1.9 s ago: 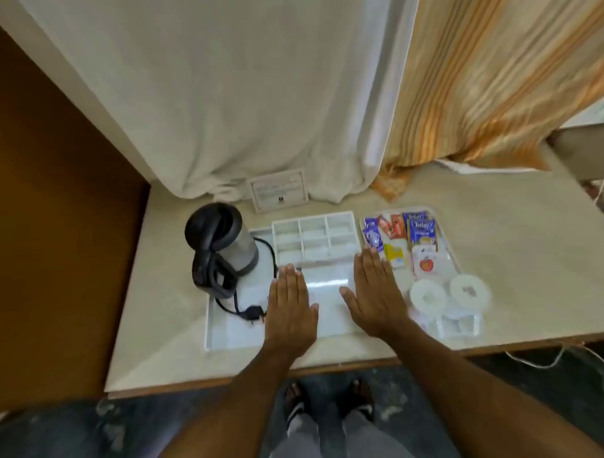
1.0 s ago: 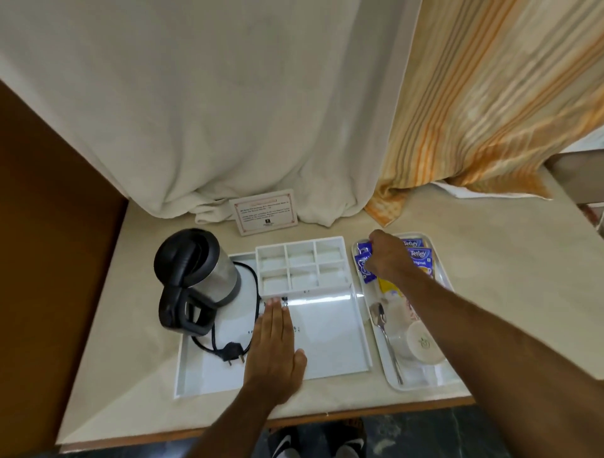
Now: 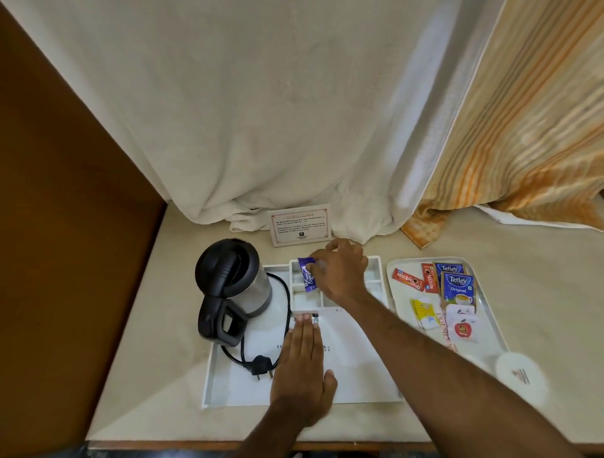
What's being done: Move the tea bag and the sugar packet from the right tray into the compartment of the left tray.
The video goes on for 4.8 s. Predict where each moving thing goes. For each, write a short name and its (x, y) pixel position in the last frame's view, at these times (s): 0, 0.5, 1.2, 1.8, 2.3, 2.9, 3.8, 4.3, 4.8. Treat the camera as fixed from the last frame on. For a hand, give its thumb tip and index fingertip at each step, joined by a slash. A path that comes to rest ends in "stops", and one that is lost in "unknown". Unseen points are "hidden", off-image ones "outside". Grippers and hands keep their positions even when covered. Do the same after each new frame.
red coffee sachets: (418, 279) (418, 279) (401, 274) (370, 248) (334, 263) (329, 267) stops
blue Tetley tea bags: (456, 285) (456, 285) (456, 285) (456, 285) (456, 285) (456, 285) (456, 282) (459, 282) (375, 253)
right hand: (311, 262)/(311, 256) (305, 269)/(313, 258) (409, 282)/(413, 274) (367, 253)/(369, 245) (336, 269)/(336, 262) (332, 265)/(339, 249) (468, 292)/(451, 268) (461, 283)/(453, 269) (378, 259)/(369, 247)

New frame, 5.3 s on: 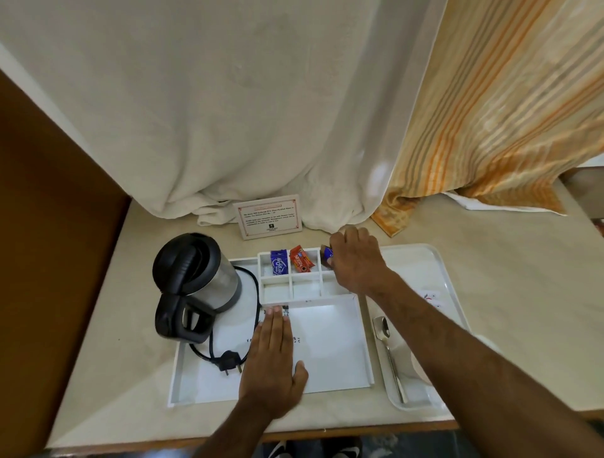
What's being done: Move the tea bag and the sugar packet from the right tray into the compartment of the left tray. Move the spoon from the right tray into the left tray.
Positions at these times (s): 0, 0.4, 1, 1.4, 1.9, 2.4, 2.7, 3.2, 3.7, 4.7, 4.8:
yellow sachets: (392, 299) (392, 299) (297, 266) (275, 287) stops
white sugar packets with red logo: (432, 299) (432, 299) (432, 299) (432, 299) (427, 308) (309, 277) (304, 288) stops
metal spoon: (391, 357) (391, 357) (391, 357) (391, 357) (391, 357) (391, 358) (391, 358) (391, 359) (339, 335) (343, 340) (343, 340)
white cup: (416, 365) (416, 365) (416, 365) (416, 365) (416, 365) (416, 365) (416, 365) (416, 365) (416, 365) (416, 365) (436, 366)
left hand: (301, 363)/(285, 316) (301, 363)/(285, 316) (301, 365)/(286, 316) (301, 365)/(284, 316) (301, 361)/(284, 316) (302, 363)/(285, 317) (301, 363)/(284, 317) (301, 362)/(285, 316) (301, 362)/(284, 315) (458, 404)/(419, 333) (464, 392)/(425, 330)
right hand: (333, 263)/(338, 245) (398, 306)/(382, 279) (304, 266)/(296, 261) (292, 271)/(284, 256) (439, 322)/(436, 306) (318, 278)/(312, 268) (314, 278)/(310, 259) (385, 332)/(384, 328) (343, 304)/(345, 290) (456, 400)/(481, 335) (450, 379)/(472, 334)

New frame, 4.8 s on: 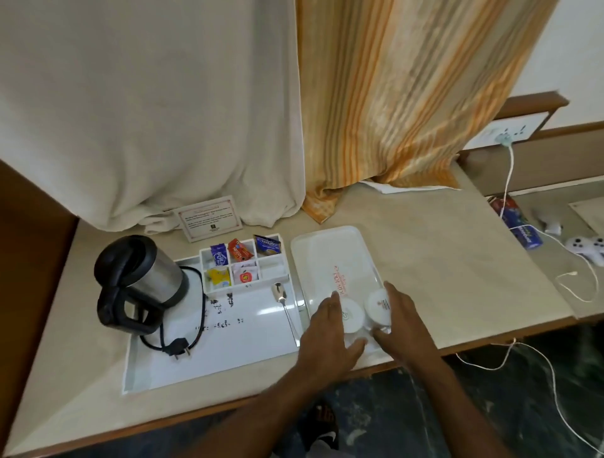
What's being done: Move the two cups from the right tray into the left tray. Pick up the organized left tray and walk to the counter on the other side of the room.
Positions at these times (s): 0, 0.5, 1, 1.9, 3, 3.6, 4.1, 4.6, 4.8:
small blue sachets: (219, 255) (219, 255) (219, 255) (219, 255) (124, 367) outside outside hidden outside
red coffee sachets: (240, 250) (240, 250) (240, 250) (240, 250) (162, 343) outside outside outside outside
blue Tetley tea bags: (268, 246) (268, 246) (268, 246) (268, 246) (197, 330) outside outside outside outside
yellow sachets: (219, 277) (219, 277) (219, 277) (219, 277) (134, 404) outside outside outside outside
white sugar packets with red logo: (245, 274) (245, 274) (245, 274) (245, 274) (177, 384) outside outside outside outside
metal spoon: (286, 310) (286, 310) (286, 310) (286, 310) (263, 430) outside outside outside outside
white cup: (349, 317) (225, 316) (224, 314) (211, 333) outside outside outside outside outside
white cup: (379, 308) (260, 312) (255, 311) (251, 328) (218, 443) outside outside outside outside
white tray with compartments: (217, 316) (217, 316) (217, 316) (202, 327) outside outside outside outside outside
steel and black electric kettle: (140, 280) (140, 280) (140, 280) (140, 280) outside outside hidden hidden hidden
left hand: (370, 333)/(340, 290) (238, 336)/(218, 294) (229, 336)/(210, 291) (119, 356)/(111, 355) outside outside unknown
right hand: (363, 327)/(380, 289) (252, 341)/(263, 289) (238, 340)/(265, 282) (275, 304)/(286, 297) (238, 376)/(250, 377) outside outside outside outside

